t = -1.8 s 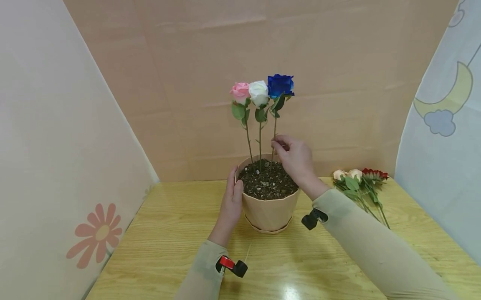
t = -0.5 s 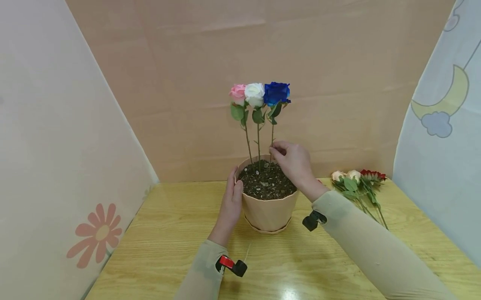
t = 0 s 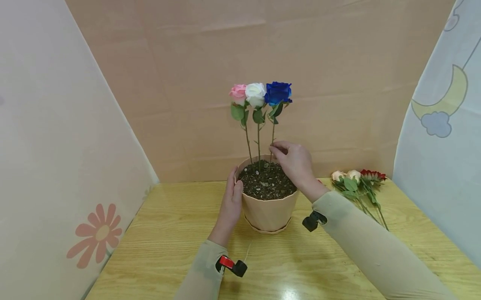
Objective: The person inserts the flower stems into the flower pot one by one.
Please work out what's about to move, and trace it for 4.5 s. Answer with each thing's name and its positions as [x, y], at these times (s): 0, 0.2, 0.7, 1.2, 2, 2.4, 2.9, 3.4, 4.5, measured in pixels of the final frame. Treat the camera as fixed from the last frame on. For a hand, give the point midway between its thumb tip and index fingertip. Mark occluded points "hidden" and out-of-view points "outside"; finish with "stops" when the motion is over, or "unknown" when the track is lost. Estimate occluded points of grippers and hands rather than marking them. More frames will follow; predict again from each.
right hand: [274, 146] [273, 146] [274, 145] [275, 145] [274, 147] [275, 148] [277, 145] [302, 152] [350, 190]

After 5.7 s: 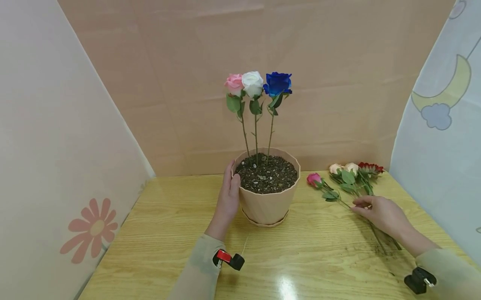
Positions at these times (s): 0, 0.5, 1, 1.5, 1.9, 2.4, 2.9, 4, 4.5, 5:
hot pink rose: [334, 197] [334, 197] [334, 196] [329, 186] [330, 174] [331, 152] [337, 130] [332, 89] [314, 96] [298, 106]
right hand: [359, 209] [360, 214] [360, 214] [357, 206] [353, 195] [346, 181] [343, 161] [322, 126] [305, 127] [293, 134]

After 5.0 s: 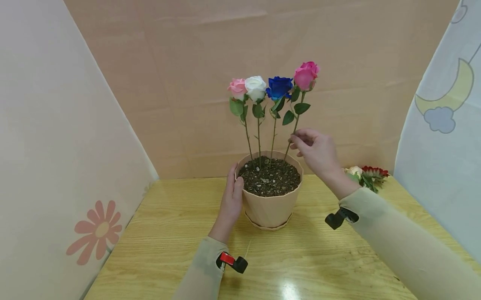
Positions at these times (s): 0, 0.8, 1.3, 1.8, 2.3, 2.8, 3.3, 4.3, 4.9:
hot pink rose: [300, 109] [288, 118] stops
right hand: [295, 137] [287, 145] [285, 147] [285, 148] [285, 148] [288, 148] [303, 150] [366, 174] [392, 189]

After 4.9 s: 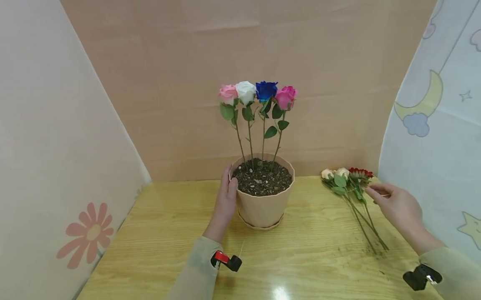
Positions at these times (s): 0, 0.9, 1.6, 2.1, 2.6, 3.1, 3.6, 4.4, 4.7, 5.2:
red sunflower: [360, 189] [360, 189] [360, 189] [360, 189] [360, 189] [359, 189] [361, 183] [357, 170] [356, 160] [349, 147]
right hand: [376, 190] [386, 205] [381, 214] [377, 213] [373, 213] [376, 212] [376, 204] [370, 193] [364, 186] [352, 178]

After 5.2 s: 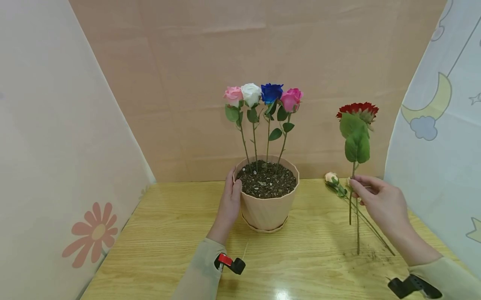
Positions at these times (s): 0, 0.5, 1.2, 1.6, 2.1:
red sunflower: [356, 150] [345, 138] [315, 123] [295, 112] [271, 111]
right hand: [358, 181] [344, 174] [313, 162] [293, 153] [271, 146]

